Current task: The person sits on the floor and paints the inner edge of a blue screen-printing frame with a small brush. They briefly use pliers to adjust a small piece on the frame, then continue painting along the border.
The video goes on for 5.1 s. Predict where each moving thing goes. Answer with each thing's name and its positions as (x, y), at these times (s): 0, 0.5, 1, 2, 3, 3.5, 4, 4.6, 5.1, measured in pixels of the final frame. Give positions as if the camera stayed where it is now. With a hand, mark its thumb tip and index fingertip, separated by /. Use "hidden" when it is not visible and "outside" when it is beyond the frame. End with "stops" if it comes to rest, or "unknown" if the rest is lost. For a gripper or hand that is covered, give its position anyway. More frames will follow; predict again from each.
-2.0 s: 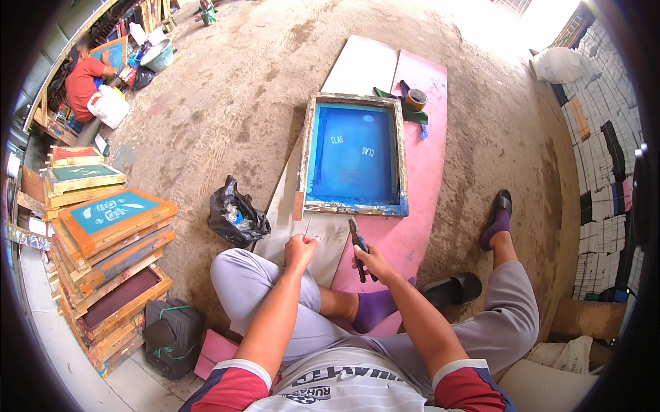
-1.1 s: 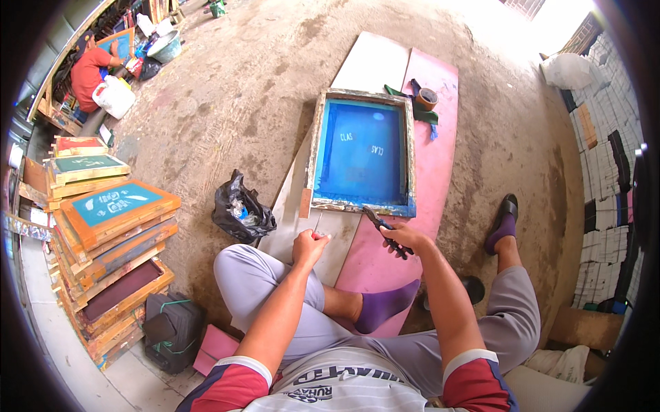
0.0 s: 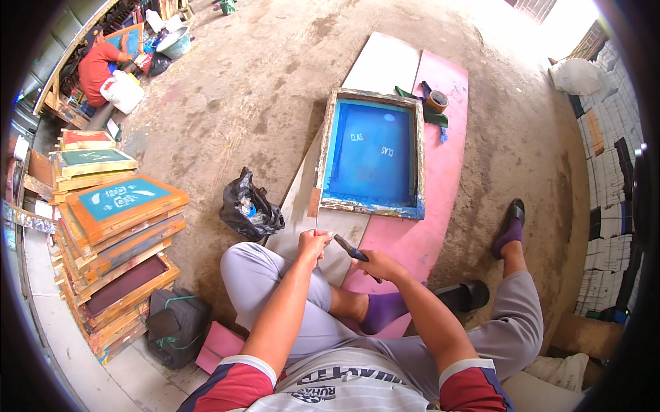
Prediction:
pliers with dark handles: (354, 252) (381, 233) (381, 222) (359, 254) (379, 228) (375, 226) (356, 248) (368, 231) (372, 223)
right hand: (352, 262)/(359, 264) (380, 230)/(380, 239) (383, 226)/(390, 237) (361, 265)/(369, 260) (376, 226)/(379, 239) (377, 236)/(385, 235) (355, 256)/(361, 259) (364, 230)/(365, 238) (373, 233)/(379, 233)

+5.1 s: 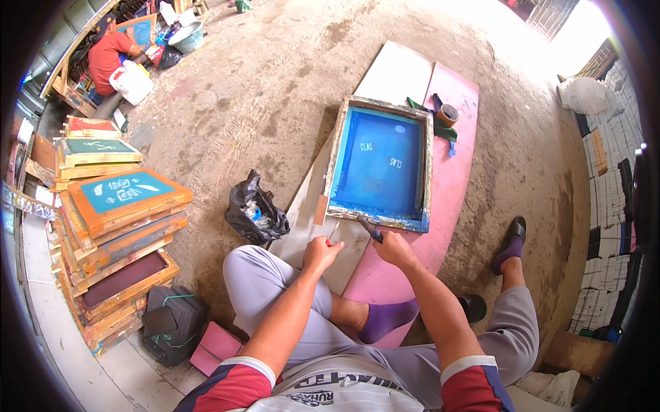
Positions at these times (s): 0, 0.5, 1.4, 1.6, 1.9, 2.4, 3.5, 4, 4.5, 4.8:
pliers with dark handles: (373, 233) (358, 254) (366, 237) (369, 236) (365, 233) (353, 258) (362, 233) (352, 236) (353, 259) (355, 243)
left hand: (341, 244)/(329, 250) (340, 235)/(339, 242) (338, 246)/(328, 249) (339, 243)/(328, 249) (340, 238)/(331, 247) (338, 235)/(336, 242) (337, 240)/(326, 248) (333, 233)/(328, 245) (334, 242)/(329, 246) (336, 248)/(327, 251)
right hand: (374, 242)/(380, 243) (364, 262)/(369, 257) (363, 234)/(365, 244) (364, 234)/(368, 244) (365, 241)/(376, 240) (354, 267)/(365, 263) (358, 235)/(360, 246) (355, 245)/(365, 244) (352, 268)/(359, 269) (351, 242)/(354, 250)

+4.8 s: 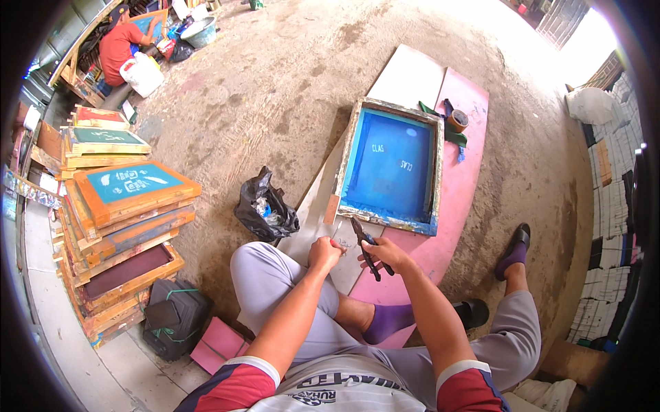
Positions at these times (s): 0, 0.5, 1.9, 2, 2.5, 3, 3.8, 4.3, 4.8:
pliers with dark handles: (365, 243) (364, 237) (360, 247) (360, 239) (362, 234) (355, 229) (364, 254) (372, 243) (383, 252)
small red-handled screwdriver: (333, 241) (331, 238) (327, 238) (327, 237) (327, 239) (327, 236) (326, 237) (318, 229) (312, 231)
left hand: (345, 248)/(336, 250) (342, 238)/(335, 245) (345, 242)/(335, 247) (345, 241)/(335, 247) (343, 237)/(336, 246) (337, 230)/(335, 241) (342, 236)/(339, 241) (330, 227)/(328, 233) (329, 236)/(322, 232)
right hand: (361, 242)/(363, 251) (361, 234)/(360, 247) (357, 246)/(358, 252) (357, 237)/(356, 244) (359, 230)/(356, 241) (359, 240)/(366, 239) (366, 262)/(370, 255) (372, 253)/(382, 241) (342, 264)/(346, 247)

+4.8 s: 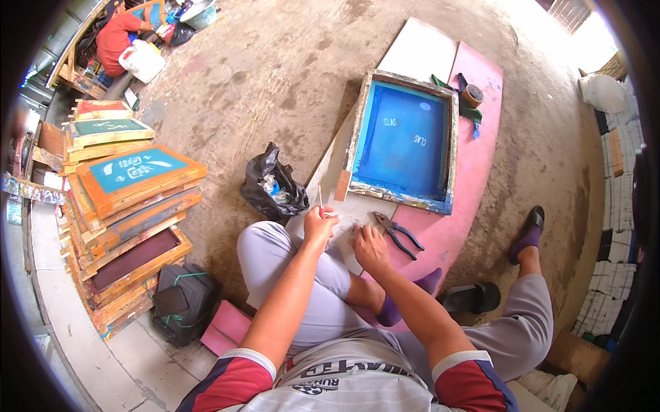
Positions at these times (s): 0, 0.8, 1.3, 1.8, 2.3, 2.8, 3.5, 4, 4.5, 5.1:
small red-handled screwdriver: (321, 209) (320, 205) (325, 205) (323, 205) (301, 205) (289, 210) (294, 207) (318, 205) stops
left hand: (338, 215)/(331, 210) (333, 201)/(333, 206) (339, 202)/(337, 206) (336, 201)/(334, 206) (313, 199)/(313, 199) (297, 203)/(298, 200) (297, 202)/(304, 199) (327, 202)/(328, 203) stops
right hand: (352, 243)/(356, 225) (350, 249)/(341, 235) (350, 230)/(357, 213) (354, 223)/(357, 222) (363, 213)/(364, 216) (297, 183)/(299, 188) (302, 191)/(299, 180) (359, 243)/(361, 227) (356, 249)/(352, 233) (359, 235)/(362, 218)

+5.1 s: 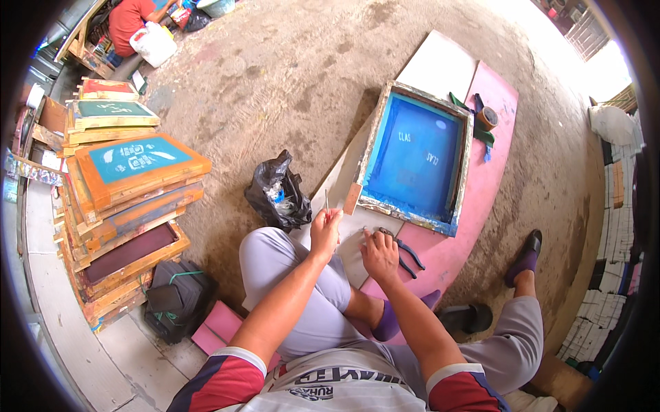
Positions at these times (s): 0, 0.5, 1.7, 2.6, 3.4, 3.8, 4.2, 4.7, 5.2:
pliers with dark handles: (402, 249) (402, 249) (402, 249) (402, 249) (402, 249) (402, 249) (402, 249) (390, 241) (354, 244)
small red-handled screwdriver: (328, 211) (330, 213) (293, 218) (320, 218) (314, 219) (298, 217) (297, 218) (348, 222) (367, 225)
left hand: (340, 210)/(339, 213) (342, 211)/(341, 214) (299, 213)/(303, 214) (328, 216)/(330, 217) (321, 216)/(324, 217) (307, 211)/(308, 212) (316, 214)/(304, 211) (366, 225)/(355, 218) (361, 216)/(374, 216)
right hand: (363, 247)/(368, 230) (365, 233)/(366, 229) (294, 197)/(294, 193) (361, 229)/(365, 229) (374, 222)/(378, 225) (339, 215)/(341, 219) (322, 205)/(327, 201) (385, 250)/(400, 241) (367, 232)/(366, 229)

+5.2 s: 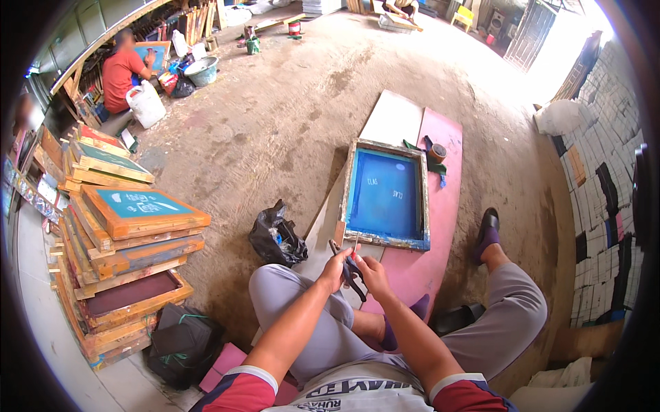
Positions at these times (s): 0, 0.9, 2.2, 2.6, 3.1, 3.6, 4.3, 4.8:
pliers with dark handles: (348, 268) (334, 228) (333, 236) stops
small red-handled screwdriver: (354, 254) (390, 246) (354, 261) stops
wooden screen-printing frame with blue mesh: (386, 195) (385, 201) (391, 222) (388, 220) stops
left hand: (347, 247)/(358, 247) (332, 235)/(323, 240) (334, 268)/(325, 260) stops
right hand: (356, 258)/(353, 259) (383, 253)/(394, 252) (361, 270)/(357, 260) (362, 271)/(353, 260) (361, 275)/(352, 263) (359, 267)/(351, 259) (364, 275)/(353, 263) (360, 269)/(352, 262)

